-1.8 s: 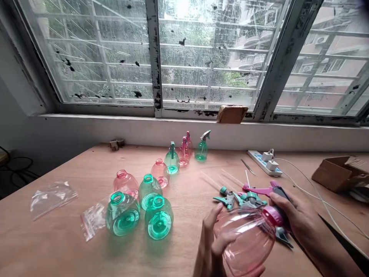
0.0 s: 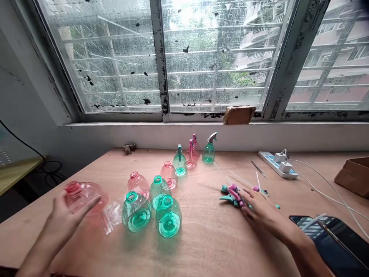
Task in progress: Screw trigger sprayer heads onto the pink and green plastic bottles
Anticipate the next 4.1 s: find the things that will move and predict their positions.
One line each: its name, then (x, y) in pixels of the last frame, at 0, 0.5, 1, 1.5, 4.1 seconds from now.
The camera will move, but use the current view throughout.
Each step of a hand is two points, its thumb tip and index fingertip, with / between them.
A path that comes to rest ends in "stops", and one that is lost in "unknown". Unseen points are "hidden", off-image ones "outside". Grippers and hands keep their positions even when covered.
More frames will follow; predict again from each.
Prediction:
green plastic bottle: (180, 165) (180, 165) (212, 190) (217, 244) (86, 202)
teal and grey sprayer head: (179, 151) (179, 151) (225, 167) (232, 204) (225, 201)
right hand: (244, 203)/(234, 191) (185, 150)/(174, 144) (219, 168)/(223, 169) (236, 198)/(233, 200) (192, 148)/(185, 144)

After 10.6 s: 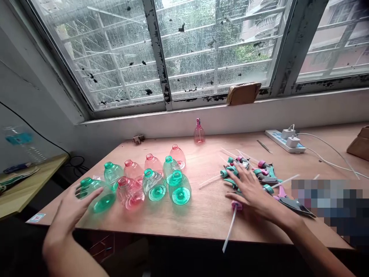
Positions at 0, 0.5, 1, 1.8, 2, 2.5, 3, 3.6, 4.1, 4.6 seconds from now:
pink plastic bottle: (199, 136) (199, 136) (199, 136) (200, 135) (198, 138) (212, 215) (210, 193) (216, 195) (200, 231) (148, 226)
pink and grey sprayer head: (198, 123) (198, 123) (197, 118) (215, 139) (218, 145) (262, 231) (252, 166) (283, 170) (264, 206) (294, 198)
right hand: (227, 196)/(226, 174) (223, 166)/(220, 161) (193, 124)/(194, 120) (201, 136)/(202, 131) (198, 136)/(199, 132) (229, 219)/(215, 209) (249, 162)/(241, 174) (274, 167)/(264, 182) (257, 210)/(239, 198) (291, 209)/(272, 188)

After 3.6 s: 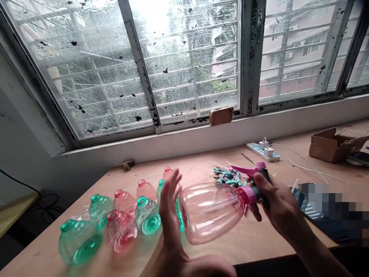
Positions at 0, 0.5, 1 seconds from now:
pink plastic bottle: (212, 212) (203, 254) (149, 263)
pink and grey sprayer head: (258, 180) (247, 212) (269, 203)
left hand: (216, 233)/(180, 183) outside/(201, 226) (142, 275)/(147, 225)
right hand: (254, 178)/(251, 193) (247, 220)/(233, 212) (274, 214)/(257, 198)

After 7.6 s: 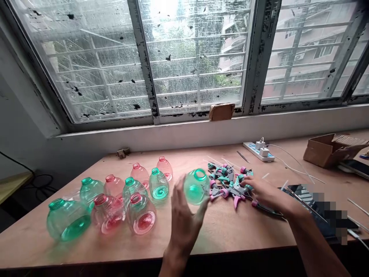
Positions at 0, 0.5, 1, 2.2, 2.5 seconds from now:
green plastic bottle: (197, 187) (201, 219) (221, 220) stops
teal and grey sprayer head: (240, 189) (239, 191) (274, 147) (218, 192) (217, 192)
left hand: (206, 195)/(187, 174) (207, 234)/(191, 206) (220, 250)/(215, 205) (223, 250)/(214, 202) (223, 249)/(216, 207)
right hand: (254, 192)/(238, 188) (254, 195)/(235, 188) (271, 168)/(292, 142) (231, 203)/(216, 184) (228, 208)/(216, 181)

